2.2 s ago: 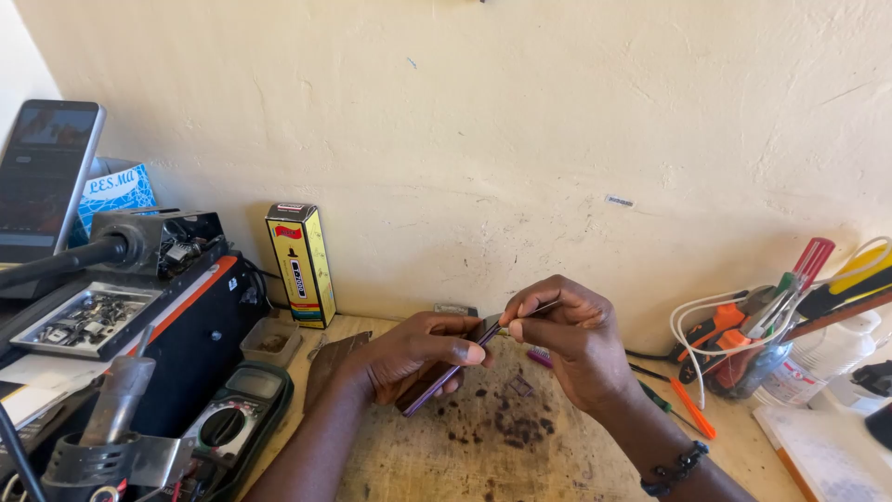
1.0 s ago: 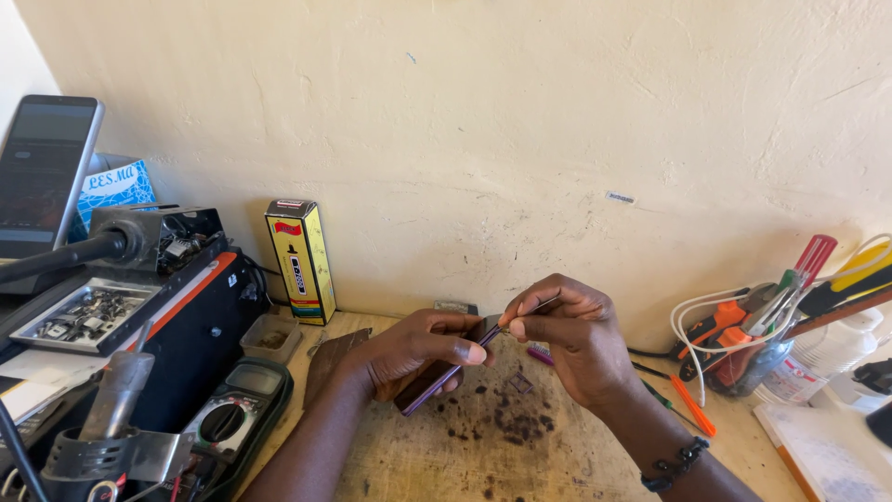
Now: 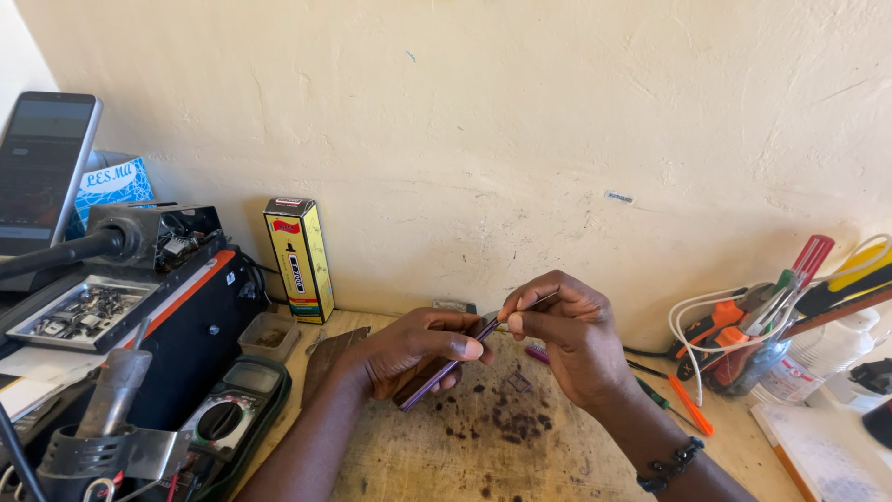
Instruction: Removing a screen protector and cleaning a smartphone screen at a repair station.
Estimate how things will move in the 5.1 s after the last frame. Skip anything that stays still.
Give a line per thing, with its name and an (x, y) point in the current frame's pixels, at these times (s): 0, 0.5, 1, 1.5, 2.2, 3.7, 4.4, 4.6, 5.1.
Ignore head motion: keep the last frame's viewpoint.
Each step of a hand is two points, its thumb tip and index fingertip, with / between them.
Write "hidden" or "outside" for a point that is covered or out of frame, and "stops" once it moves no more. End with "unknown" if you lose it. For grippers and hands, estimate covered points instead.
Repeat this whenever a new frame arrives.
thin metal pry tool: (525, 310) (528, 308) (527, 311) (526, 308) (526, 311) (518, 316) (525, 318) (524, 319) (518, 331)
left hand: (481, 351)/(495, 328) (481, 350)/(496, 330) (481, 355)/(496, 332) (480, 351)/(495, 330) (481, 352)/(495, 331) (466, 353)/(495, 341) (463, 360)/(494, 345) stops
right hand: (508, 317)/(520, 305) (509, 317)/(521, 307) (507, 320)/(521, 310) (511, 319)/(522, 308) (508, 321)/(522, 308) (502, 327)/(510, 318) (510, 329)/(526, 317) (507, 334)/(523, 322) (499, 343)/(511, 335)

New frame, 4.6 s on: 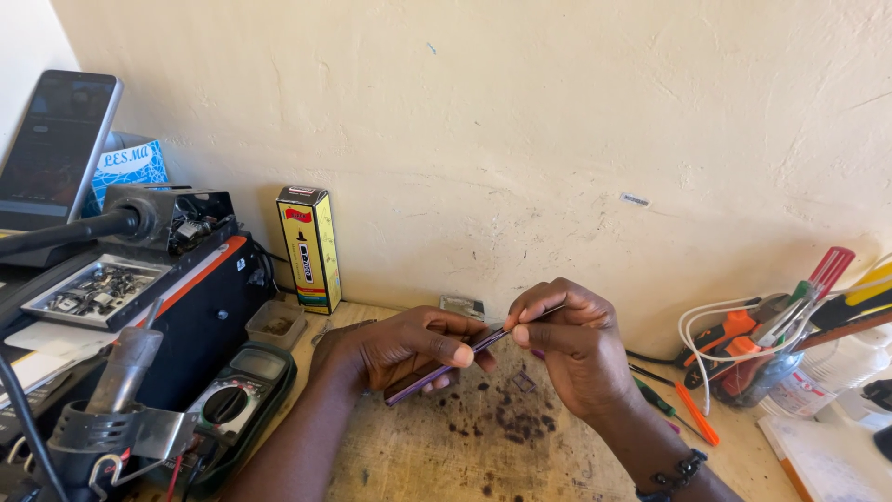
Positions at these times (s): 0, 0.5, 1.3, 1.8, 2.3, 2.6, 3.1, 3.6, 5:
right hand: (514, 333)/(531, 322) (505, 341)/(518, 335) (515, 330)/(529, 318) (512, 336)/(524, 326) (516, 335)/(530, 325) (512, 334)/(522, 329) stops

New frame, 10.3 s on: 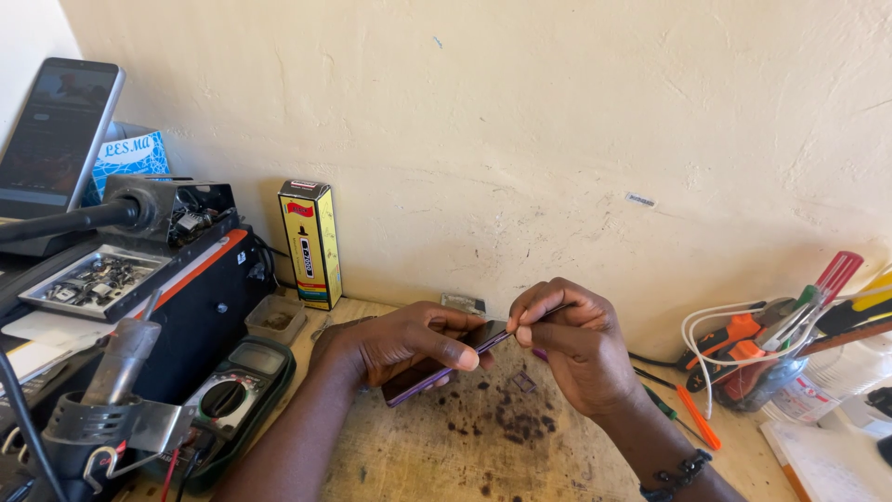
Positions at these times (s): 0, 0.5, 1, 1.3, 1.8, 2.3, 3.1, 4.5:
purple smartphone: (443, 364) (444, 362) (445, 362) (445, 361) (478, 344) (486, 336) (491, 344) (489, 351)
thin metal pry tool: (534, 319) (532, 318) (533, 318) (534, 318) (549, 286) (564, 276) (549, 277) (537, 296)
left hand: (471, 360)/(502, 342) (472, 358)/(502, 338) (474, 357)/(502, 342) (474, 357)/(501, 339) (499, 331)/(506, 280) (499, 323)/(491, 264) (506, 316)/(498, 278) (513, 326)/(509, 285)
right hand: (516, 333)/(530, 326) (516, 329)/(528, 322) (516, 330)/(529, 325) (519, 330)/(530, 322) (549, 287)/(540, 282) (560, 279)/(544, 270) (561, 274)/(535, 271) (540, 288)/(524, 292)

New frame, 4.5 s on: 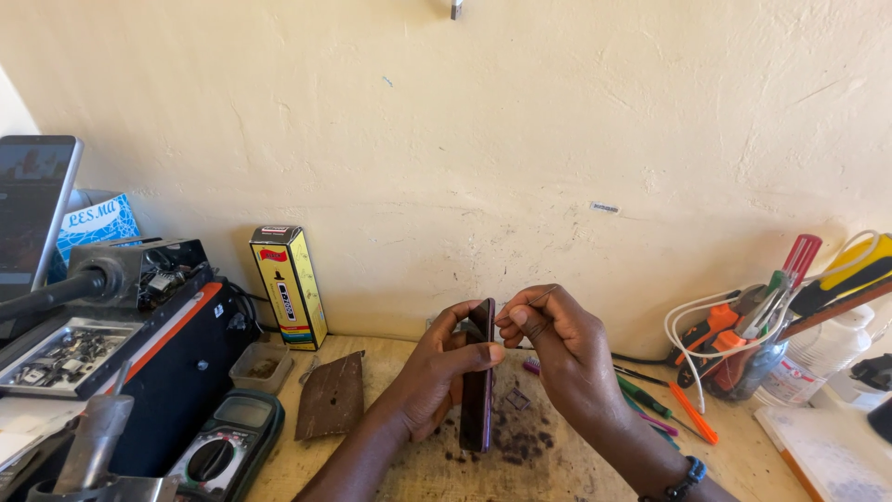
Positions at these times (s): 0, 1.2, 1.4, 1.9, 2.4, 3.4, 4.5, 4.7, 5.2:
thin metal pry tool: (517, 318) (517, 321) (518, 325) (520, 330) (520, 333) (518, 337) stops

